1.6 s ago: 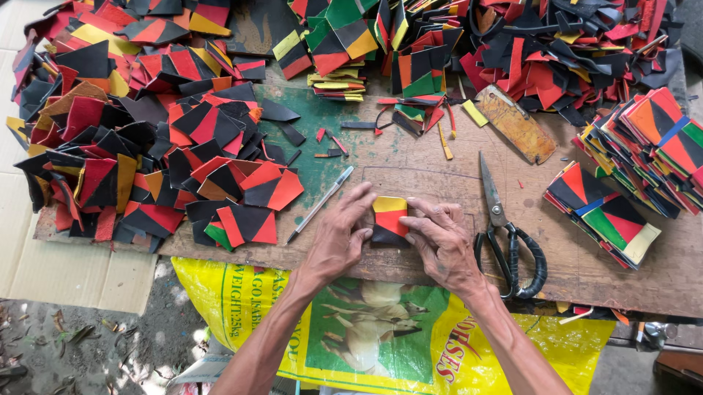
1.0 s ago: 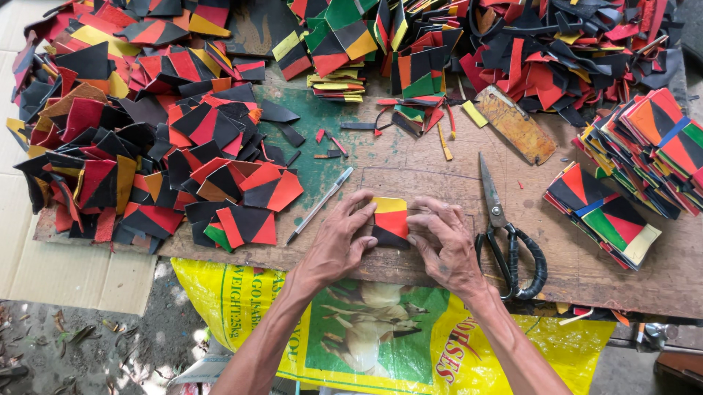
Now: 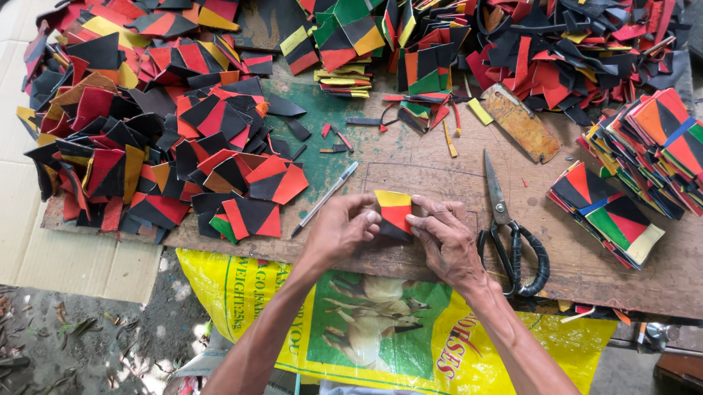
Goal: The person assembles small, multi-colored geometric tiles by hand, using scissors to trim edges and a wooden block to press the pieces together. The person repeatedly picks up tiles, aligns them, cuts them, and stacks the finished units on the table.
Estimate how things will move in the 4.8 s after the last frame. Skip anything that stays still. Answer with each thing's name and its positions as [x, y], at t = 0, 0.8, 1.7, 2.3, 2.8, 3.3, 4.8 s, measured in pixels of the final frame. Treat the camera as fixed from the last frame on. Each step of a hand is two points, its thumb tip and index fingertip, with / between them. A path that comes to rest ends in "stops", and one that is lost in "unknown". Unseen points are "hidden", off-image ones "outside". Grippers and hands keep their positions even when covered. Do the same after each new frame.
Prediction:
green, black and orange tile: [427, 71] [427, 71] [427, 71] [427, 71] [427, 71] hidden [444, 231]
left hand: [376, 214]/[383, 197] [379, 224]/[375, 190] [379, 245]/[411, 223] [382, 239]/[405, 214] [399, 118]/[398, 106] [414, 62]/[431, 26] [407, 241]/[413, 212]
right hand: [414, 231]/[410, 218] [408, 241]/[411, 218] [508, 268]/[519, 243] [439, 243]/[440, 233] [403, 226]/[404, 204] [406, 225]/[410, 206] [464, 253]/[474, 220]

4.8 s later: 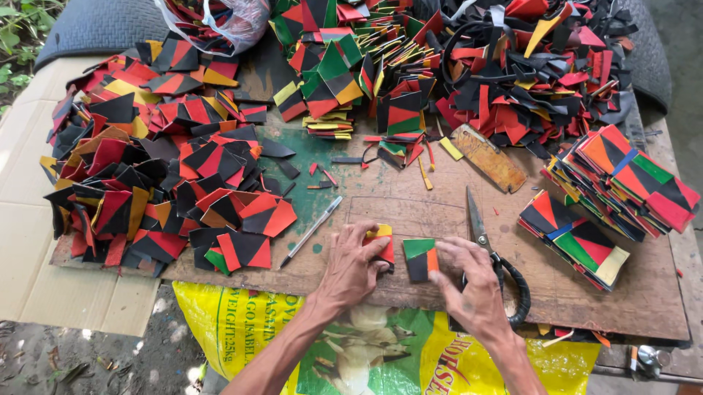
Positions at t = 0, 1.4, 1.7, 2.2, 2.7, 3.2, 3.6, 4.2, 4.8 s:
green, black and orange tile: [421, 260] [407, 253] [407, 253] [406, 252] [406, 253] [402, 251] [401, 252] [403, 259] [403, 259]
left hand: [385, 268]/[388, 241] [384, 269]/[399, 247] [384, 270]/[396, 249] [383, 270]/[395, 248] [384, 267]/[384, 249] [379, 268]/[383, 250] [374, 269]/[386, 251] [344, 280]/[333, 293] [311, 256]/[305, 234]
right hand: [434, 276]/[440, 245] [410, 280]/[402, 247] [465, 242]/[456, 226] [407, 279]/[405, 248] [407, 277]/[404, 251] [403, 276]/[401, 250] [402, 277]/[399, 249] [485, 306]/[495, 279] [477, 290]/[485, 273]

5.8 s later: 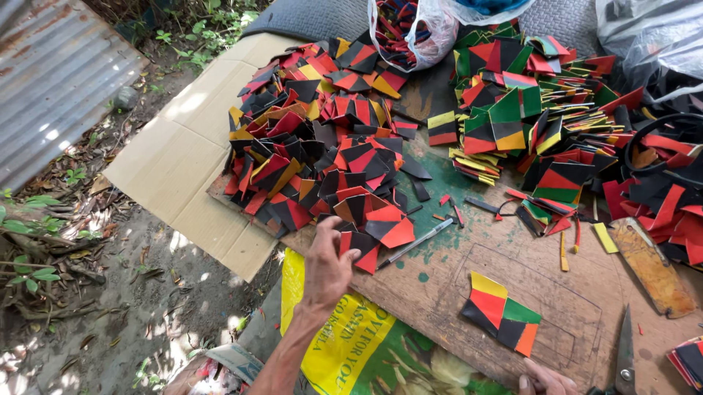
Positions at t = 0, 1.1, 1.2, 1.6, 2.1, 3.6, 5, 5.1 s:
yellow, red and black tile: [485, 302] [485, 302] [485, 302] [485, 302] [485, 302] [481, 284] stops
green, black and orange tile: [518, 327] [518, 327] [518, 327] [518, 327] [518, 327] [527, 327] [532, 329] [533, 330]
black tile with red triangle: [362, 160] [375, 161] [379, 162] [430, 180] [573, 350] [562, 343] stops
left hand: [358, 250]/[338, 219] [364, 165]/[358, 143] [364, 163]/[360, 148] [420, 161]/[428, 156] [582, 322]/[594, 322] [520, 333]/[542, 318] stops
right hand: [524, 367]/[530, 354] [520, 365]/[523, 349] [523, 367]/[526, 351] [530, 370]/[539, 355] outside [574, 377]/[602, 324] [581, 379]/[625, 320] [580, 379]/[624, 319]

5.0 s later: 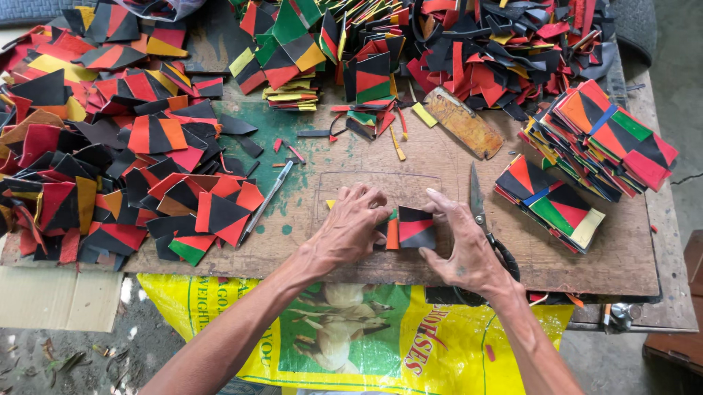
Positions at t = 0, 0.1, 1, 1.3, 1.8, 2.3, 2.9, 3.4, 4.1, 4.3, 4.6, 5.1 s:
green, black and orange tile: [387, 232] [387, 232] [386, 231] [386, 231] [387, 231] [388, 231] [373, 247] stops
black tile with red triangle: [416, 228] [414, 230] [413, 228] [412, 228] [414, 228] [420, 230] [446, 233] [375, 227] [364, 221] [370, 229] [371, 232] [373, 236]
black-handled scissors: [480, 224] [480, 224] [480, 224] [480, 224] [480, 224] [480, 224] [480, 224] [486, 229] [432, 302] [419, 303] stops
left hand: [378, 239]/[389, 217] [377, 239]/[390, 217] [378, 239]/[391, 214] [379, 239]/[391, 215] [377, 239]/[388, 218] [377, 240]/[391, 216] [425, 278]/[420, 251] [385, 240]/[383, 223] [380, 236]/[374, 206] [386, 240]/[379, 210] [386, 244]/[380, 214] [389, 251]/[384, 219]
right hand: [425, 254]/[431, 191] [423, 255]/[429, 192] [421, 252]/[417, 205] [420, 255]/[415, 226] [424, 256]/[417, 226] [426, 254]/[422, 213] [454, 252]/[456, 239] [480, 289]/[501, 264] [407, 355]/[412, 335] [390, 346]/[398, 332] [385, 337]/[399, 331] [388, 336]/[400, 340]

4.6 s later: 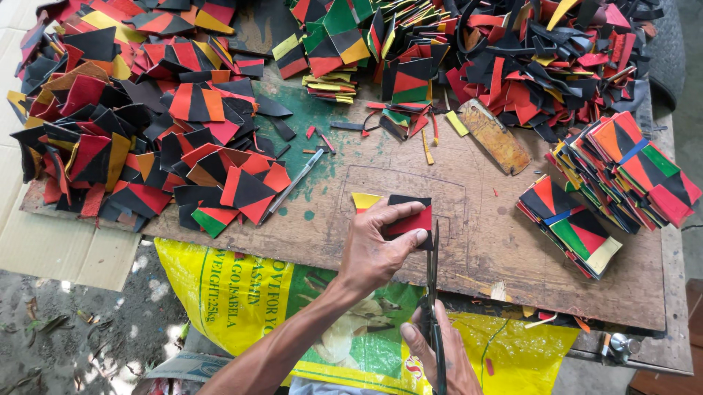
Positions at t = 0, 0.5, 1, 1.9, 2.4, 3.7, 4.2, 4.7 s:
black tile with red triangle: [410, 222] [412, 226] [415, 228] [412, 227] [415, 221] [420, 226] [421, 228] [427, 242]
black-handled scissors: [431, 294] [432, 298] [435, 299] [432, 300] [433, 294] [436, 297] [436, 299] [444, 287]
left hand: [425, 235]/[420, 205] [427, 241]/[424, 211] [428, 242]/[425, 212] [423, 234]/[424, 210] [425, 230]/[427, 205] [430, 235]/[429, 211] [431, 238]/[431, 212] [437, 250]/[437, 228]
right hand: [406, 326]/[417, 323] [408, 326]/[417, 332] [421, 335]/[420, 336] [405, 331]/[410, 326] [407, 325]/[418, 323] [425, 331]/[425, 340] [423, 331]/[422, 341] [424, 325]/[425, 330]

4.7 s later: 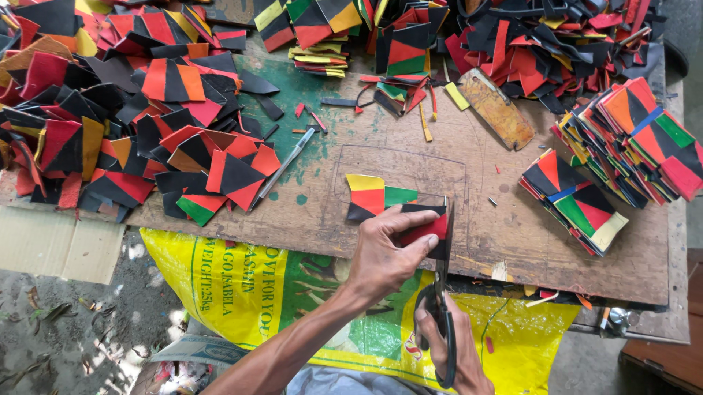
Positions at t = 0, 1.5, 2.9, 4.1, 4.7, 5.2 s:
yellow, red and black tile: [366, 197] [366, 197] [380, 189] [370, 190] [379, 202] [379, 202]
green, black and orange tile: [400, 200] [400, 200] [425, 209] [418, 209] stops
black tile with red triangle: [424, 230] [445, 233] [465, 214] [459, 215] stops
black-handled scissors: [442, 274] [454, 269] [513, 221] stops
flat worn wooden block: [495, 109] [495, 109] [495, 109] [495, 109] [491, 106] [493, 149]
left hand: [435, 239]/[435, 215] [450, 246]/[452, 222] [407, 221]/[409, 203] [407, 222]/[413, 196] [319, 208]/[313, 199] [326, 188]/[328, 175]
right hand: [422, 313]/[423, 318] [432, 297]/[429, 314] [451, 226]/[467, 202] [448, 239]/[456, 197] [494, 137]/[514, 103] [509, 179]/[537, 129]

